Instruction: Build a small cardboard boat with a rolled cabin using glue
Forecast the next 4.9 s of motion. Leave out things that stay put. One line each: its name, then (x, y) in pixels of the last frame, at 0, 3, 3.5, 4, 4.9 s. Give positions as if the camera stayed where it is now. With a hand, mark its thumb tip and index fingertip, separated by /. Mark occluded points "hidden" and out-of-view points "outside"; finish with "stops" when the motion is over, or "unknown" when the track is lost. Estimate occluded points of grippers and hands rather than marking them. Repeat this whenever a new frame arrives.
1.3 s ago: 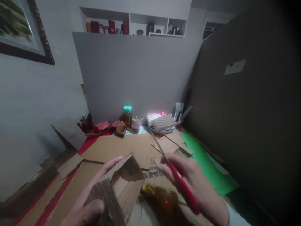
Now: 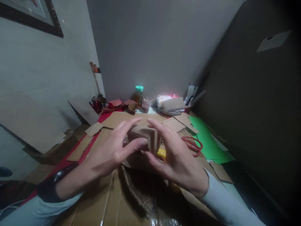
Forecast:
rolled cardboard cabin: (142, 143) hidden hidden hidden (167, 133)
corrugated cardboard strip: hidden (131, 140) (134, 138) (130, 166) (135, 169)
left hand: (144, 136)/(143, 120) (129, 124)/(127, 123) (131, 126)/(135, 124) (131, 139)/(128, 136) (138, 153)/(131, 154)

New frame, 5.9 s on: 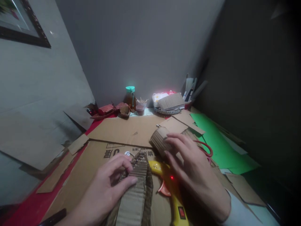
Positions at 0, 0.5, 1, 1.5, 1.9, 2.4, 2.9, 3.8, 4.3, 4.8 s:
corrugated cardboard strip: (133, 198) (135, 200) (136, 204) (135, 207) outside outside outside (122, 222) (116, 213) (148, 166)
cardboard boat hull: (145, 201) (147, 206) (148, 211) (150, 216) outside outside outside (126, 219) (124, 207) (124, 204)
left hand: (137, 176)/(129, 178) (139, 178)/(135, 188) (135, 180)/(139, 177) (138, 180)/(145, 172) (141, 178)/(149, 173) (141, 177)/(145, 168) (141, 177)/(144, 167) (126, 157)/(128, 153) (118, 146)/(122, 146) (123, 150)/(129, 152)
right hand: (169, 150)/(164, 146) (154, 173)/(149, 168) (153, 171)/(152, 167) (151, 175)/(143, 173) (147, 176)/(143, 169) (146, 174)/(143, 171) (147, 173)/(143, 173) unknown

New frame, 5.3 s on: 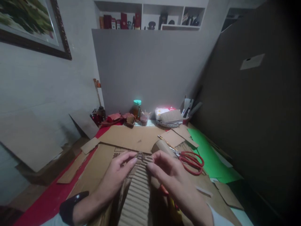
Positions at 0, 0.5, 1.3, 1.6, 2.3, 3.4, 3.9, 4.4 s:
corrugated cardboard strip: (137, 195) (139, 195) (142, 196) (142, 196) (137, 205) (138, 199) (141, 198) (139, 174)
cardboard boat hull: (129, 200) (134, 202) (140, 201) (140, 200) (135, 210) (138, 205) (141, 203) (133, 170)
left hand: (139, 157)/(142, 156) (140, 164)/(146, 164) (142, 165)/(148, 159) (145, 166)/(150, 156) (146, 171)/(143, 163) (145, 169)/(148, 162) (146, 177)/(146, 161) (136, 169)/(137, 154)
right hand: (149, 162)/(152, 168) (150, 164)/(149, 168) (148, 163)/(151, 167) (148, 162)/(150, 167) (146, 165)/(145, 169) (149, 167)/(148, 167) (150, 169)/(143, 168) (142, 180)/(140, 185)

